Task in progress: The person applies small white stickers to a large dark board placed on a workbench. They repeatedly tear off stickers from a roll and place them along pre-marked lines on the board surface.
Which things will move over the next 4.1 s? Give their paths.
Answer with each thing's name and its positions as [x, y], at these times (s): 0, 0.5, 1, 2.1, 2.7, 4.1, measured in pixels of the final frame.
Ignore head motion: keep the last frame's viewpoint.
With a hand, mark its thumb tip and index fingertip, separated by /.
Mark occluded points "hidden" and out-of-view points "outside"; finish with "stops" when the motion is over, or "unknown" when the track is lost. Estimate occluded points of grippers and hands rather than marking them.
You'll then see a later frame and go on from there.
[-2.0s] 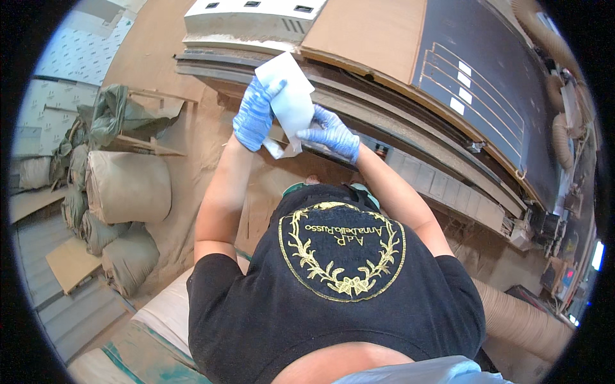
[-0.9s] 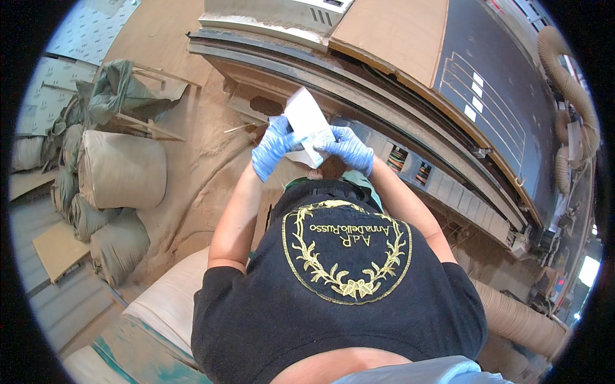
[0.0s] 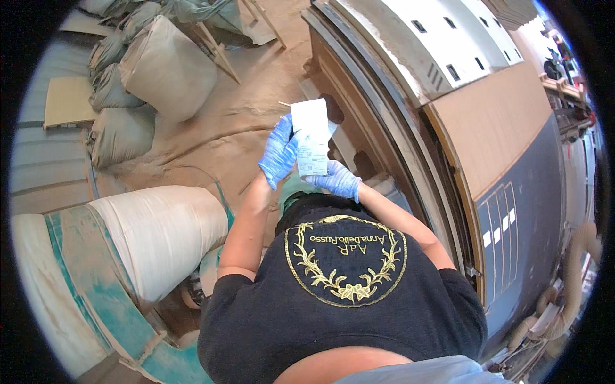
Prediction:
long white strip of label stickers: [311, 136] [228, 87] [210, 51] outside outside outside
left hand: [307, 132]/[309, 117] [217, 96]/[219, 86] [202, 53]/[206, 49] outside outside outside
right hand: [308, 180]/[305, 169] [239, 113]/[240, 111] [207, 65]/[210, 66] outside outside outside

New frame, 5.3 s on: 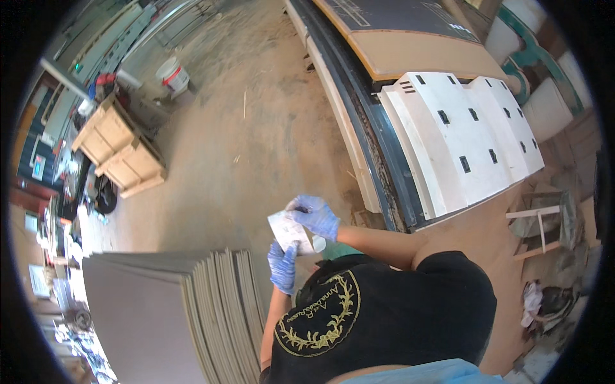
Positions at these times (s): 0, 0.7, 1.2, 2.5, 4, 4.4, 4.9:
long white strip of label stickers: [291, 231] [279, 88] [265, 39] [294, 9] stops
small white printed sticker: hidden [293, 69] [281, 27] [377, 28] [367, 25] stops
left hand: [294, 242]/[291, 233] [280, 80]/[281, 77] [266, 36]/[268, 35] [292, 7]/[294, 8] stops
right hand: [289, 214]/[289, 211] [297, 67]/[299, 59] [276, 30]/[280, 18] [372, 20]/[374, 22] [356, 16]/[363, 19] [354, 20]/[363, 23] [348, 18]/[364, 22]

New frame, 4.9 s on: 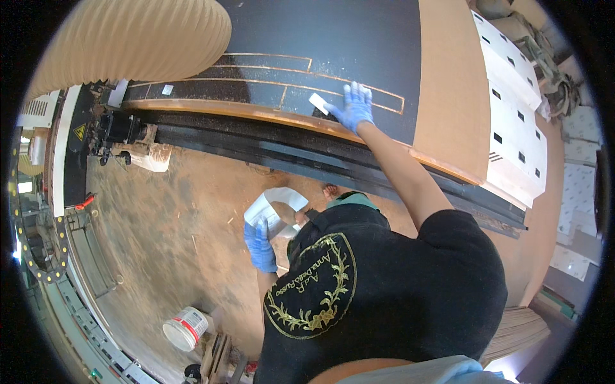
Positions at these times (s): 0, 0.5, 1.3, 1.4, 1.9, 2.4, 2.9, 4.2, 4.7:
long white strip of label stickers: [267, 208] [257, 222] [249, 234] [249, 233] [252, 235] [258, 232] [257, 227] [222, 232] [196, 287]
small white printed sticker: [318, 103] [282, 76] [268, 60] [277, 58] [289, 52] [284, 61] stops
left hand: [264, 219]/[260, 211] [257, 233]/[250, 227] [251, 244]/[248, 239] [252, 244]/[247, 238] [253, 242]/[246, 237] [258, 244]/[252, 239] [257, 237]/[252, 232] [217, 235]/[211, 231] [188, 292]/[184, 284]
right hand: [328, 105]/[349, 84] [290, 79]/[310, 58] [270, 60]/[273, 65] [280, 57]/[281, 61] [298, 51]/[300, 47] [296, 60]/[294, 58] [298, 66]/[297, 64] [286, 80]/[290, 67] [208, 270]/[199, 262]

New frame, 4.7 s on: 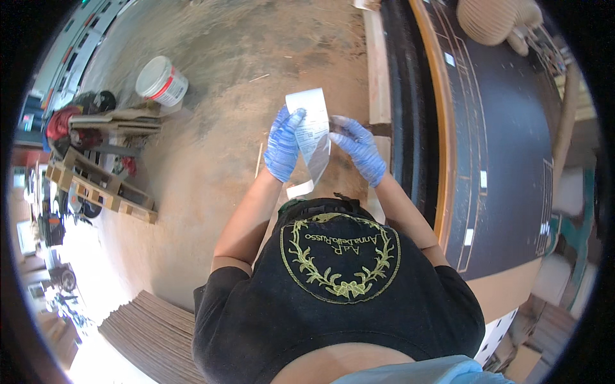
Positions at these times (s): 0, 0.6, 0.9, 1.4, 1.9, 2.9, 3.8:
long white strip of label stickers: [309, 123] [216, 112] [207, 89] [209, 26] [200, 2] outside outside
left hand: [303, 111]/[308, 104] [211, 114]/[215, 108] [200, 85]/[205, 79] [212, 26]/[210, 23] [201, 8]/[201, 5] outside outside
right hand: [334, 138]/[334, 121] [231, 126]/[231, 107] [220, 95]/[218, 84] [221, 30]/[218, 25] [208, 3]/outside outside outside

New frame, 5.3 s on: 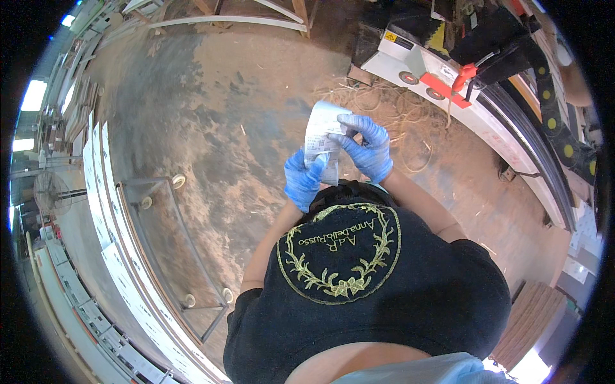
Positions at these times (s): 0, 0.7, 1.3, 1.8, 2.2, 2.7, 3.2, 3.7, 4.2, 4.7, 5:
long white strip of label stickers: [325, 136] [299, 117] [322, 34] [308, 6] outside outside outside outside outside outside outside
left hand: [325, 156]/[324, 149] [300, 135]/[300, 131] [320, 45]/[322, 46] [303, 19]/[304, 22] outside outside outside outside outside outside outside
right hand: [335, 139]/[340, 119] [313, 118]/[309, 99] [331, 28]/[333, 25] outside outside outside outside outside outside outside outside

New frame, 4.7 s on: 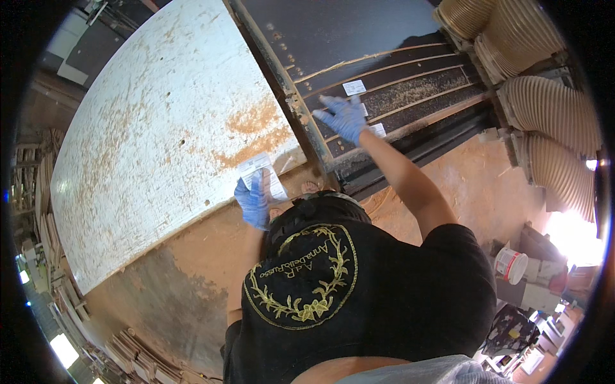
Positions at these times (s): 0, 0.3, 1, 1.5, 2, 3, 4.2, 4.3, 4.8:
long white strip of label stickers: [259, 177] [268, 169] [271, 182] [266, 184] [270, 187] [212, 233] [244, 258] [252, 259] [265, 274]
small white printed sticker: hidden hidden [309, 67] [374, 49] [348, 72] [346, 77] stops
left hand: [257, 171]/[258, 167] [267, 162]/[268, 160] [267, 180]/[268, 177] [263, 184]/[262, 180] [264, 185]/[263, 181] [203, 232]/[205, 225] [247, 271]/[245, 259] [255, 273]/[254, 262] [267, 284]/[267, 274]
right hand: [317, 116]/[331, 98] [283, 164]/[279, 141] [313, 72]/[312, 70] [374, 56]/[375, 49] [353, 81]/[359, 70] [224, 236]/[220, 214] [249, 258]/[249, 251] [257, 259]/[257, 252] [270, 270]/[269, 258]

